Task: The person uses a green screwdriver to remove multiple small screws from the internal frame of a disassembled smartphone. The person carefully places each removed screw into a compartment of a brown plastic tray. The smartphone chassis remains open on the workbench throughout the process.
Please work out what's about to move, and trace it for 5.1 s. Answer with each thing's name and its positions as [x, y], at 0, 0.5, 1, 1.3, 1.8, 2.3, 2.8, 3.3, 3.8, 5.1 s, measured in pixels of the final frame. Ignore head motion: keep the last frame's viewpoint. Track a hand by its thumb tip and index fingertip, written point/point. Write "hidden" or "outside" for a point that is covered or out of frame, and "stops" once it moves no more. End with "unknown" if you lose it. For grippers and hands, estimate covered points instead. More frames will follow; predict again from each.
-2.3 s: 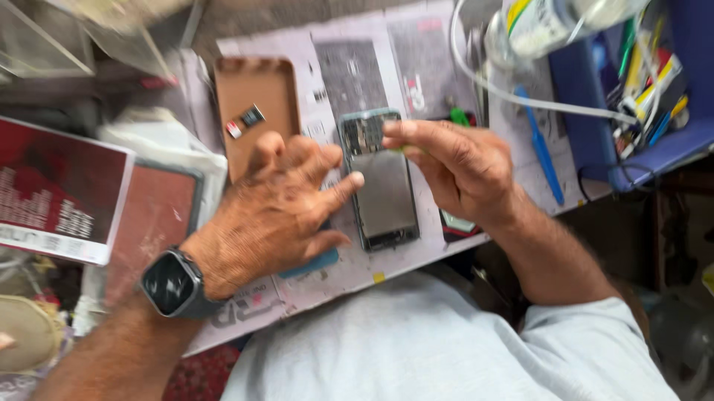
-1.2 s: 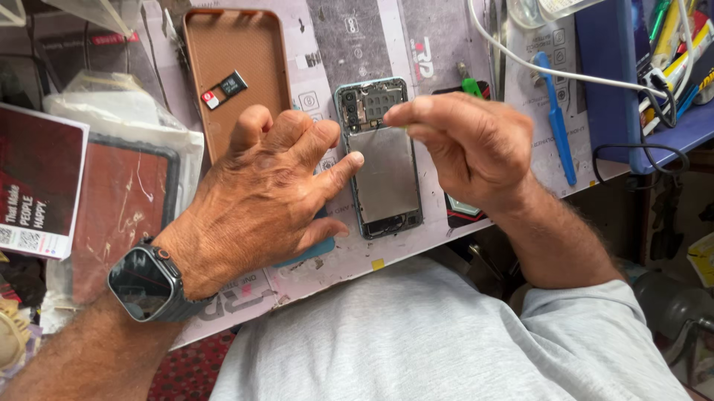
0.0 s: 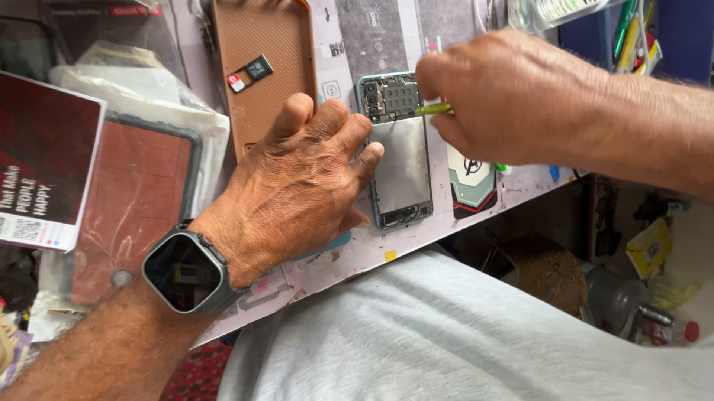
green precision screwdriver: [437, 108] [436, 110] hidden hidden hidden [448, 110] [531, 170] [443, 167] [339, 123] [443, 102]
tiny metal screw: hidden hidden hidden hidden hidden hidden hidden hidden [255, 167] [331, 145]
left hand: [357, 226]/[372, 145] [357, 229]/[372, 147] [365, 230]/[375, 151] [367, 229]/[374, 151] [370, 232]/[380, 148] [361, 227]/[379, 145] [342, 164]/[317, 110] [253, 69]/[221, 104] [206, 44]/[223, 64] [328, 153]/[329, 141]
right hand: [442, 118]/[453, 96] [451, 111]/[456, 95] [431, 118]/[459, 108] [467, 125]/[475, 115] [453, 119]/[441, 107] [458, 113]/[459, 103] [510, 121]/[497, 98] [383, 171]/[388, 156] [324, 132]/[348, 83] [418, 110]/[529, 34]

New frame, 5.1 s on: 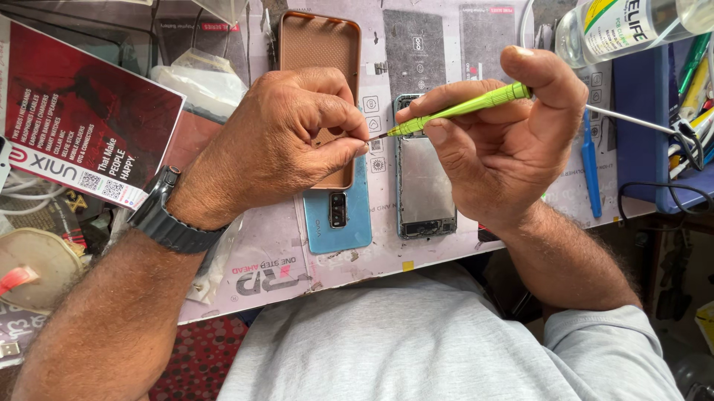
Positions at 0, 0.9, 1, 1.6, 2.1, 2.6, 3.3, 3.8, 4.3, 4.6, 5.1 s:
green precision screwdriver: [457, 110] [462, 107] [462, 106] [453, 121] [450, 126] [486, 152] [492, 201] [478, 211] stops
tiny metal screw: [368, 140] [371, 140] [372, 140] [365, 144] [373, 145] [402, 165] [438, 189] [426, 198] [422, 199] hidden hidden
left hand: [366, 150]/[368, 141] [365, 153]/[369, 141] [365, 150]/[370, 143] [367, 148]/[363, 147] [377, 156]/[361, 157] [382, 178]/[380, 144] [373, 201]/[391, 174] stops
right hand: [440, 119]/[520, 58] [442, 117]/[530, 51] [441, 118]/[529, 53] [439, 130]/[511, 71] [428, 143]/[498, 85] [469, 161]/[547, 122] [477, 203]/[539, 173] [463, 216]/[513, 184] [459, 212]/[506, 182] [468, 211]/[521, 181] [461, 213]/[512, 190]

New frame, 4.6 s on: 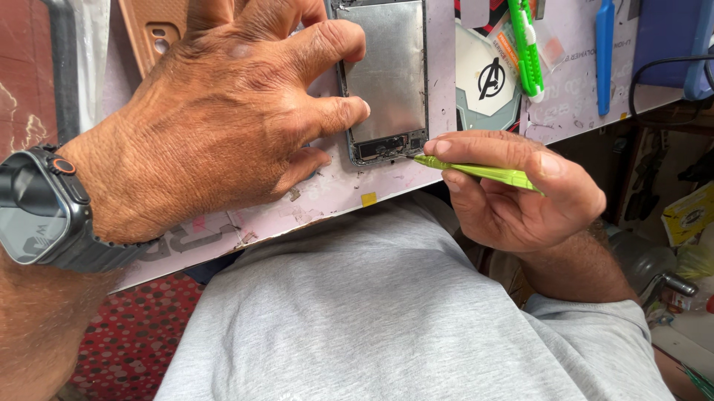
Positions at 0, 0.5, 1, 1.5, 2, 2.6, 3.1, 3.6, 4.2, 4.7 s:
green precision screwdriver: [474, 169] [468, 171] [449, 182] [437, 184] [394, 128] [397, 106] [413, 103] [417, 101] [427, 103] [411, 96]
left hand: [324, 153]/[349, 119] [323, 156]/[351, 119] [321, 161]/[352, 124] [354, 180]/[353, 126] [338, 133]/[341, 70] [333, 122]/[332, 63] [332, 121]/[334, 61] [337, 103]/[331, 59] [341, 102]/[331, 57] [333, 112]/[333, 54]
right hand: [456, 168]/[550, 133] [447, 171]/[532, 147] [420, 179]/[485, 169] [414, 183]/[473, 170] [391, 138]/[415, 108] [415, 114]/[423, 93] [416, 121]/[432, 79] [419, 121]/[427, 72] [426, 118]/[431, 77] [417, 128]/[433, 84]

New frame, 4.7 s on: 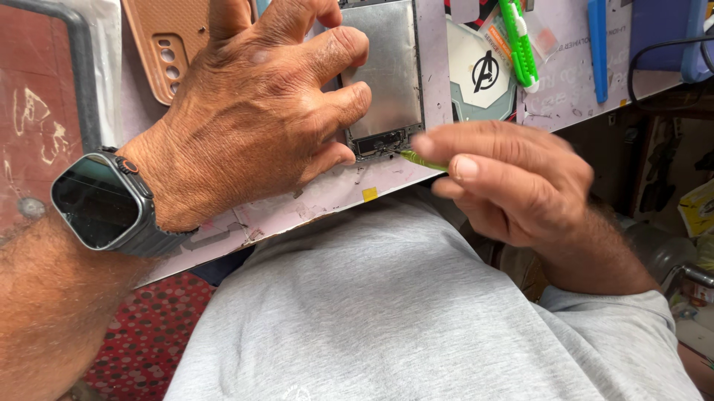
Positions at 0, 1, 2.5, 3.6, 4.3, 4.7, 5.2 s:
green precision screwdriver: [431, 164] [456, 174] [465, 167] [440, 171] [445, 170] [532, 143] [406, 176]
left hand: [347, 160]/[345, 105] [346, 160]/[349, 102] [336, 127]/[337, 103] [350, 148]/[344, 95] [351, 144]/[346, 94] [348, 142]/[343, 94] [354, 145]/[346, 98]
right hand: [436, 190]/[455, 158] [426, 170]/[433, 151] [473, 178]/[502, 154] [428, 190]/[462, 182] [445, 180]/[462, 166] [478, 135]/[486, 113] [427, 160]/[426, 140]

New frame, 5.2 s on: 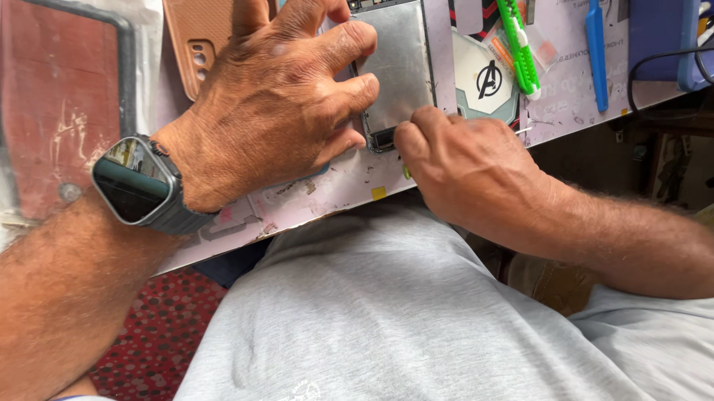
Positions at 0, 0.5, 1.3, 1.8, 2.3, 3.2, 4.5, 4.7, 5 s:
green precision screwdriver: [407, 172] [472, 129] [478, 115] [431, 100] [517, 111] [516, 65] [505, 66] [506, 63] [527, 92]
tiny metal screw: hidden hidden hidden [368, 108] [341, 63] [343, 56] [349, 59] [352, 57] [382, 85]
left hand: [358, 141]/[350, 98] [346, 142]/[346, 97] [395, 124]/[384, 94] [353, 100]/[357, 92] [326, 66]/[333, 72] [318, 56]/[331, 70] [327, 60]/[334, 75] [326, 59]/[339, 65] [350, 119]/[351, 60]
right hand: [425, 157]/[424, 138] [454, 118]/[463, 113] [432, 120]/[418, 127] [388, 97]/[380, 110] [541, 116]/[556, 73] [579, 68]/[660, 11] [556, 73]/[625, 22] [553, 69]/[626, 14] [570, 111]/[629, 62]

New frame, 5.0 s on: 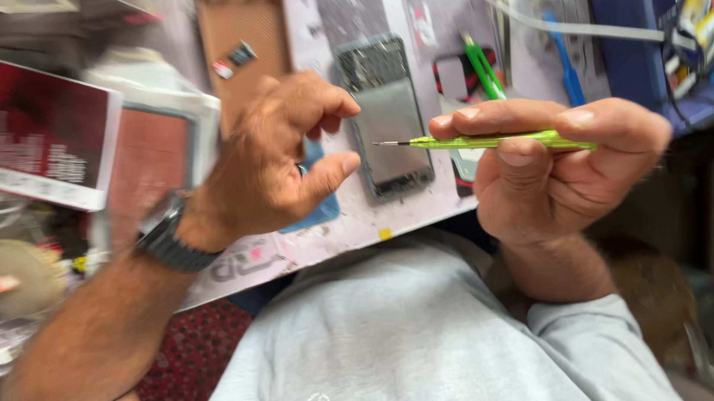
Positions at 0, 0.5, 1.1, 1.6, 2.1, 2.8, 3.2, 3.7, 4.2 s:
green precision screwdriver: [491, 141] [484, 172] [475, 163] [462, 158] [452, 158] [452, 153] [446, 155] [457, 150] [448, 156]
tiny metal screw: [375, 144] [430, 157] [426, 150] [426, 149] [426, 149] hidden hidden hidden hidden
left hand: [357, 166]/[355, 121] [366, 198]/[380, 174] [364, 205]/[382, 175] [365, 203]/[385, 173] stops
right hand: [527, 155]/[569, 115] [501, 186]/[505, 158] [483, 176]/[495, 152] [466, 167]/[481, 143] [458, 178]/[467, 150] [457, 150]/[456, 130] [451, 168]/[458, 138] [453, 158]/[463, 124] [457, 155]/[459, 134]

